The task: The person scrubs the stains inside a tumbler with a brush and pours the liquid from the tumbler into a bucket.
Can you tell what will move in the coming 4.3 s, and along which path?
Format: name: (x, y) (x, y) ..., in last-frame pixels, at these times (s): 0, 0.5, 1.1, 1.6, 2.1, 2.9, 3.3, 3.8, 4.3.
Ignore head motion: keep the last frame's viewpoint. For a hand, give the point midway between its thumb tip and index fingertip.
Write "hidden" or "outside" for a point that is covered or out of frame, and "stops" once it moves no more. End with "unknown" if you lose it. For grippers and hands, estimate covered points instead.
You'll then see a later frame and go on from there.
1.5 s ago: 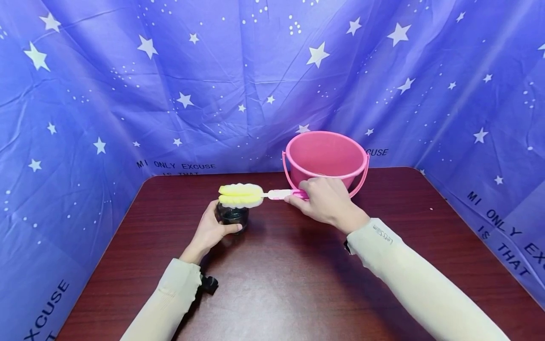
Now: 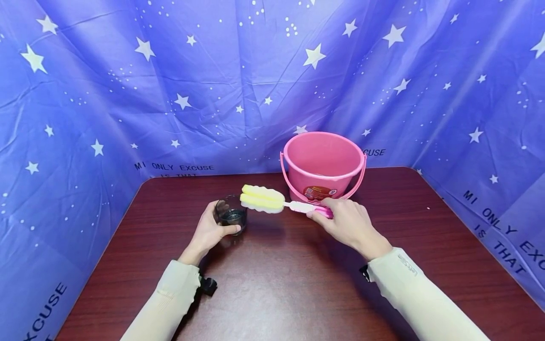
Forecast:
yellow sponge brush with pink handle: (309, 208) (319, 219) (325, 224) (328, 232) (327, 235) (326, 240) (325, 241) (325, 244) (324, 248)
right hand: (322, 215) (332, 224) (338, 232) (341, 240) (341, 244) (339, 250) (340, 251) (340, 254) (340, 258)

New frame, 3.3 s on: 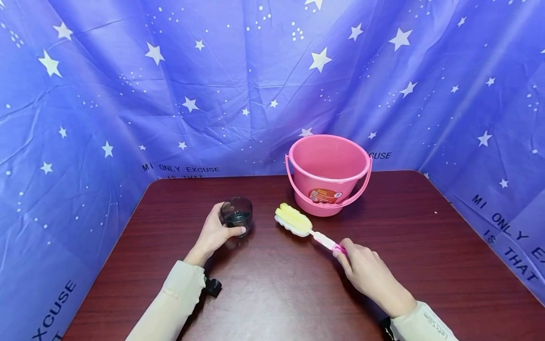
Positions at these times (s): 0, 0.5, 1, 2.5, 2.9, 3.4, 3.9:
yellow sponge brush with pink handle: (330, 244) (330, 247) (329, 251) (329, 256) stops
right hand: (345, 254) (345, 257) (345, 262) (345, 269) (347, 258) (352, 243) (354, 231)

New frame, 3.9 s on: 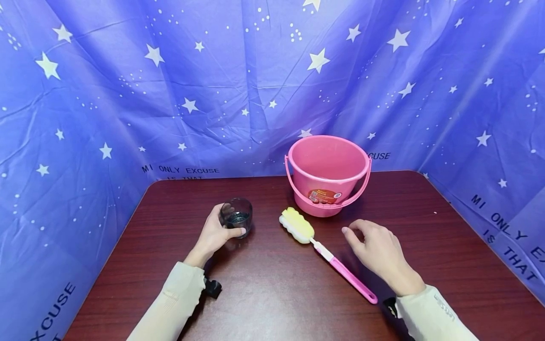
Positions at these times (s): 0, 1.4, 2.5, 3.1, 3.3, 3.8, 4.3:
right hand: (354, 231) (363, 197) (361, 187) (360, 182) stops

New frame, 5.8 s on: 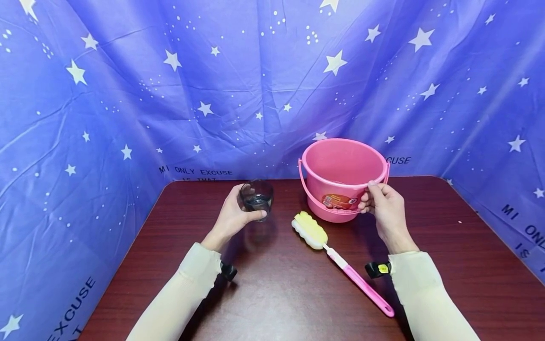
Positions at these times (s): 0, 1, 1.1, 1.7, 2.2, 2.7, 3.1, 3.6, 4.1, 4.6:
dark glass tumbler: (257, 199) (269, 183) (271, 181) (282, 175) (291, 170) (297, 166) (300, 163) (302, 159) stops
left hand: (265, 200) (277, 184) (280, 182) (290, 175) (300, 171) (306, 166) (308, 163) (310, 159) stops

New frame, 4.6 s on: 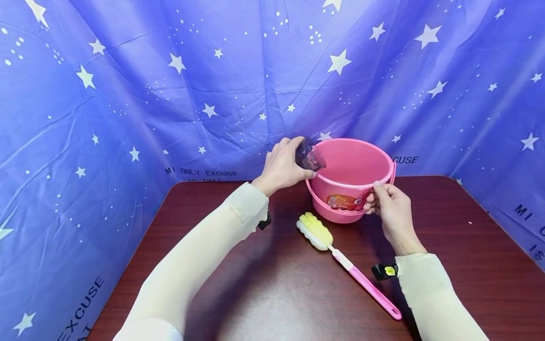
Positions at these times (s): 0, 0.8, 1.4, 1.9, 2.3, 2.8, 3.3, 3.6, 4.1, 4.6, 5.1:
left hand: (317, 157) (318, 155) (318, 155) (319, 154) (319, 154) (321, 154) (322, 155) (324, 154) (325, 154) (327, 154) (329, 153)

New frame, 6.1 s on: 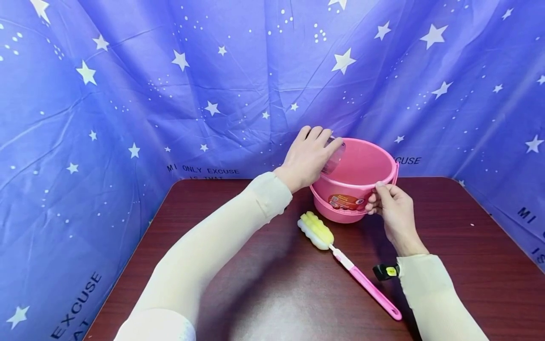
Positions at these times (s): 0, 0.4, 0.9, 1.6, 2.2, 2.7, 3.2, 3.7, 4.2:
dark glass tumbler: (328, 155) (329, 157) (323, 155) (317, 157) (300, 167) (289, 179) (280, 191) (272, 200) (267, 205)
left hand: (338, 151) (339, 154) (332, 153) (322, 159) (305, 168) (295, 182) (287, 193) (278, 202) (273, 207)

